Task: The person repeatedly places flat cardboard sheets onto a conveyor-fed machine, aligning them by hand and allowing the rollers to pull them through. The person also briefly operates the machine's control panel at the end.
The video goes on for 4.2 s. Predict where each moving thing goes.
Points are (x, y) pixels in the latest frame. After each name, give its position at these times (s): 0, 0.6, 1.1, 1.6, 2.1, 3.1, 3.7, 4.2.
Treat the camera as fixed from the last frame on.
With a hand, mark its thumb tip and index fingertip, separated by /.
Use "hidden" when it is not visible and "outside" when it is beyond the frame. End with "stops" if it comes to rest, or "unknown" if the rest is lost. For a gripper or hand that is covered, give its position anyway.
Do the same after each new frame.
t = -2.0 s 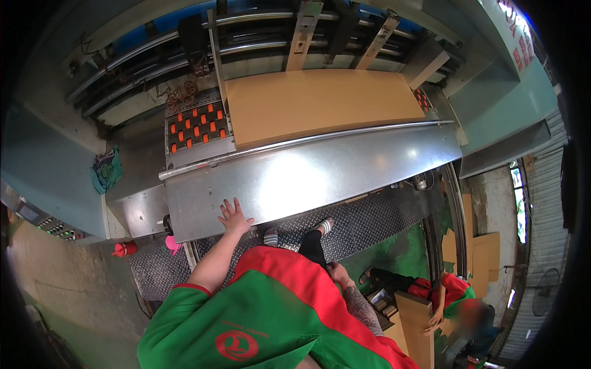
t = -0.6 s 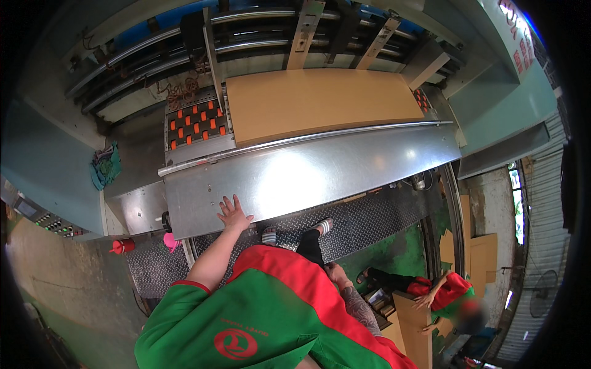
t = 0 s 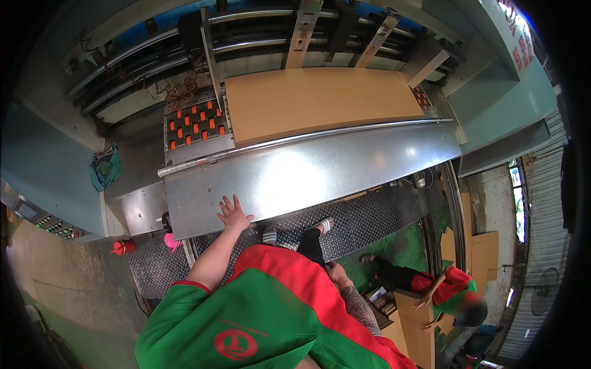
right hand: (324, 266)/(326, 265) (323, 267)/(325, 266) (320, 272)/(321, 271) (328, 273)/(329, 271) (328, 310)/(328, 310) (304, 331)/(305, 329) (313, 338)/(313, 338) (299, 338)/(299, 338)

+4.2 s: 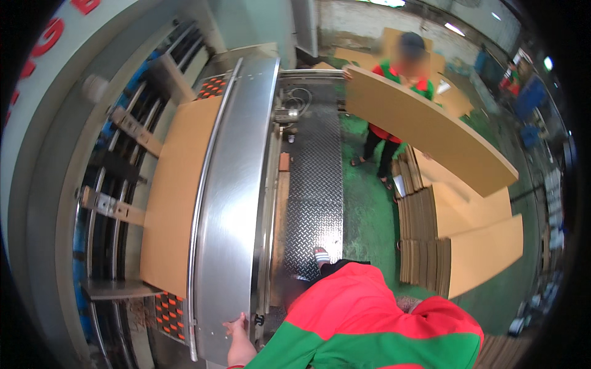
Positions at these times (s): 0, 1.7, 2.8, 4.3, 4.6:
bundle of flat brown cardboard sheets: (430, 127) (245, 195) (219, 223) (213, 218) (235, 220)
left hand: (245, 314)/(220, 324) (220, 307)/(208, 307) (222, 324)/(210, 324) (204, 341)/(197, 334) outside/(195, 368)
right hand: (391, 307)/(393, 304) (260, 164)/(250, 144) (189, 183)/(173, 168) (189, 181)/(168, 165) (235, 123)/(239, 124)

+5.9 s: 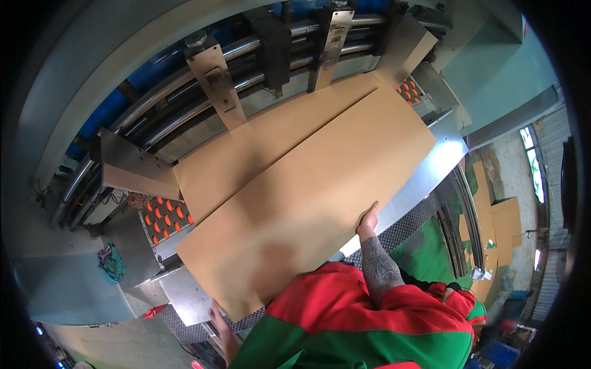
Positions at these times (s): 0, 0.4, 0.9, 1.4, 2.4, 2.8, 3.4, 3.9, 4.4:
bundle of flat brown cardboard sheets: (312, 203) (303, 183) (298, 157) (291, 159) (291, 157) (288, 149) (292, 149) (304, 144) (306, 144)
left hand: (213, 302)/(217, 297) (225, 291)/(230, 284) (207, 255)/(214, 253) (209, 257)/(215, 255) (206, 255)/(212, 253) (196, 235)/(202, 235) (200, 229)/(206, 227) (242, 231)/(240, 234) (241, 229)/(235, 233)
right hand: (378, 201)/(366, 210) (377, 173)/(367, 183) (360, 156)/(352, 167) (362, 156)/(354, 165) (360, 156)/(355, 168) (347, 152)/(345, 161) (346, 153)/(342, 157) (366, 164)/(366, 165) (361, 163)/(359, 162)

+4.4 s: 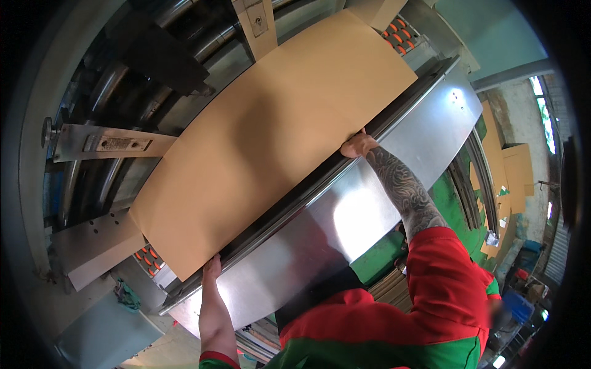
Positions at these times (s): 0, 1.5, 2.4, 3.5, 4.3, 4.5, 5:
bundle of flat brown cardboard sheets: (265, 138) (227, 176) stops
left hand: (219, 253)/(217, 254) (242, 334)/(232, 338) (234, 314)/(207, 310) unknown
right hand: (345, 145)/(343, 141) (325, 258)/(330, 240) (325, 284)/(328, 278) (309, 299)/(313, 291) stops

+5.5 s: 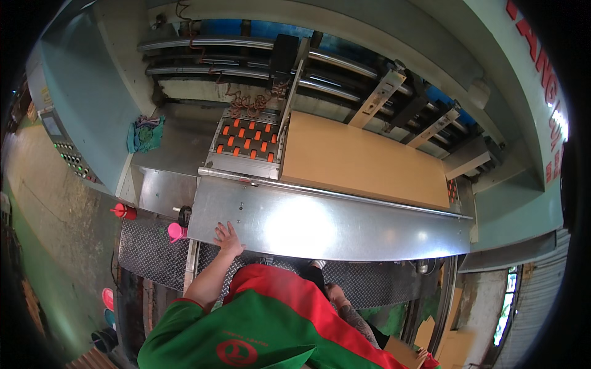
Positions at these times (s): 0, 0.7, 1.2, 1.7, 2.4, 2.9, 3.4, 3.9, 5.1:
bundle of flat brown cardboard sheets: (403, 352) (403, 352) (403, 352) (403, 352) (459, 236) (464, 177) (442, 192) (459, 183) (433, 160)
right hand: (323, 286)/(324, 286) (322, 286)/(323, 285) (321, 286)/(322, 288) (319, 300)/(319, 302) (399, 292)/(405, 292) (414, 243)/(438, 245) (429, 210)/(436, 187) (427, 203)/(437, 189) (415, 214)/(426, 198)

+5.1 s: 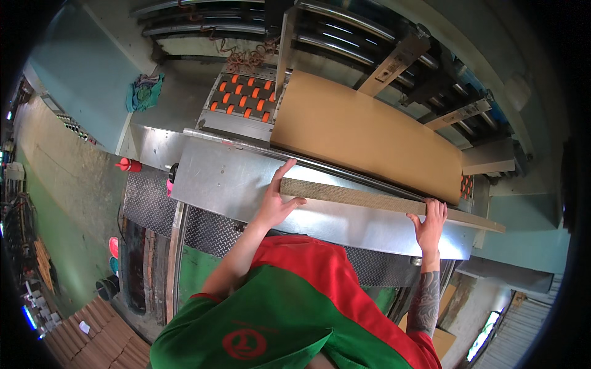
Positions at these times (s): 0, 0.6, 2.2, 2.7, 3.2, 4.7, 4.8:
bundle of flat brown cardboard sheets: (388, 203) (372, 208) (369, 181) (382, 145) (378, 144) (371, 149) (374, 148)
left hand: (306, 202)/(290, 161) (247, 170)/(246, 158) (252, 213)/(251, 216) (265, 127)/(265, 130) (273, 127)/(274, 132) (308, 161)/(301, 160) (314, 161)/(307, 158)
right hand: (408, 215)/(425, 200) (414, 227)/(435, 210) (414, 221)/(400, 221) (419, 179)/(409, 177) (411, 184)/(406, 185) (385, 201)/(385, 200) (392, 198)/(392, 193)

